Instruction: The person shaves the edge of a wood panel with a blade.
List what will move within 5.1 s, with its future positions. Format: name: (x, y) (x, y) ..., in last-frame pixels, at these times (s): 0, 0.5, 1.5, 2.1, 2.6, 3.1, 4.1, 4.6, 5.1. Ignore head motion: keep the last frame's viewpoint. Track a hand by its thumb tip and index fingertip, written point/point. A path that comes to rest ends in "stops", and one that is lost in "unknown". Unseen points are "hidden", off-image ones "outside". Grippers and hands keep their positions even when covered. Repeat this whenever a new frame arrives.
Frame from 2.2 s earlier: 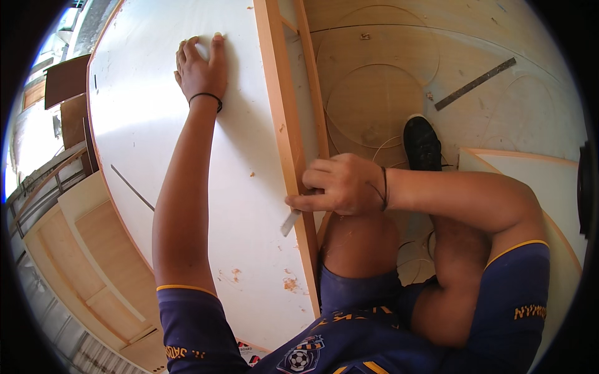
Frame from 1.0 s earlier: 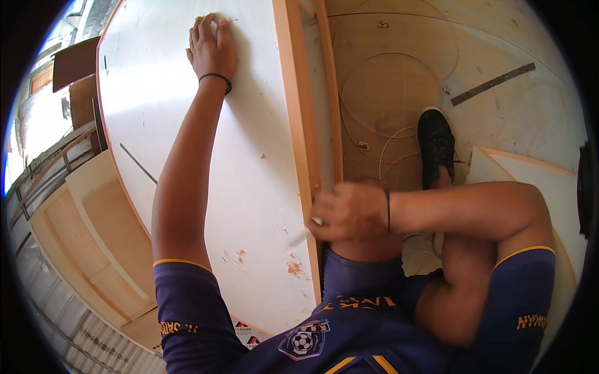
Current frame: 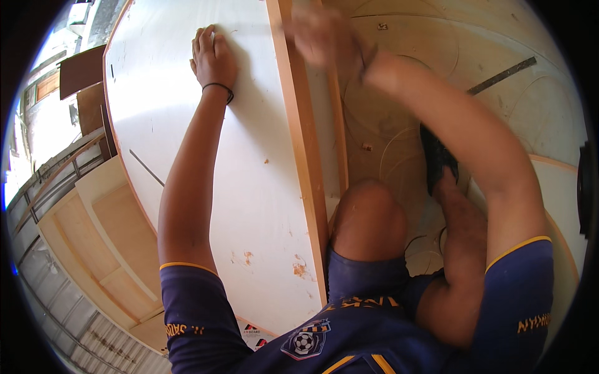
flat metal blade: (266, 30) (257, 2) (306, 244) (315, 274) (340, 305) hidden hidden hidden hidden
right hand: (301, 45)/(286, 39) (292, 22)/(271, 16) (328, 214)/(315, 216) (338, 259)/(326, 255) (361, 294)/(274, 264) unknown

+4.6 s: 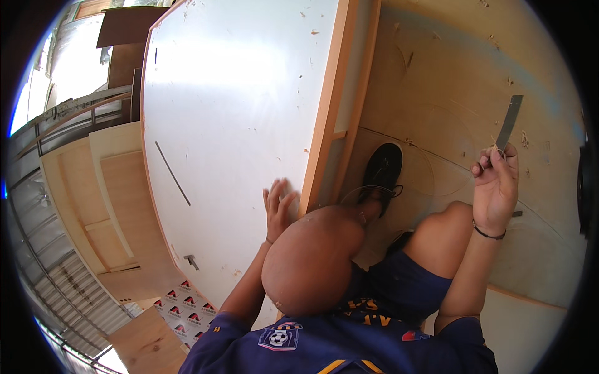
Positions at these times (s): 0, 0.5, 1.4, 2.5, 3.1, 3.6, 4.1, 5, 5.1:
flat metal blade: (508, 125) (486, 121) (369, 6) (302, 138) (299, 142) (315, 44) (317, 66) (322, 113) (330, 71)
left hand: (305, 218)/(293, 198) (320, 159)/(306, 136) (277, 56)/(266, 46) (275, 60)/(268, 43) (269, 60)/(267, 44) stops
right hand: (496, 152)/(497, 141) (466, 145)/(469, 131) (369, 15)/(364, 7) (326, 141)/(314, 131) (324, 145)/(307, 134) (344, 66)/(327, 53) (355, 43)/(340, 28) (334, 117)/(323, 110) (341, 84)/(332, 76)

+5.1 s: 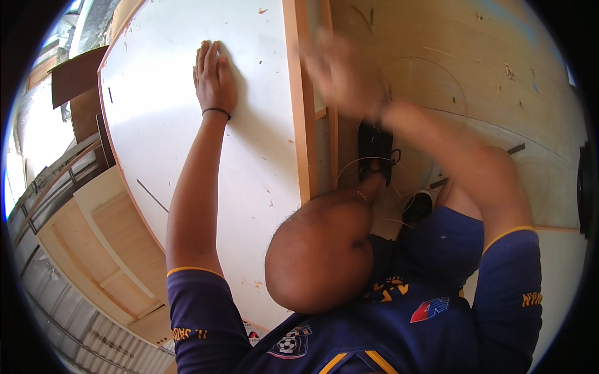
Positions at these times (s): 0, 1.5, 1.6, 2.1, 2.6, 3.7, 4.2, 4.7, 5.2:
flat metal blade: (292, 50) (287, 170) (281, 69) (280, 82) (287, 114) (423, 44) (401, 62) (267, 29) (264, 15)
left hand: (220, 57)/(217, 42) (223, 54)/(215, 42) (222, 51)/(215, 39) (219, 56)/(209, 45) (219, 54)/(209, 43) (309, 154)/(288, 134) (302, 117)/(285, 96) (211, 100)/(211, 96) (211, 93)/(212, 87)
right hand: (308, 61)/(296, 55) (318, 155)/(292, 155) (313, 72)/(282, 67) (314, 75)/(280, 77) (314, 106)/(284, 108) (417, 69)/(410, 48) (415, 85)/(403, 70) (305, 37)/(279, 26) (302, 23)/(280, 15)

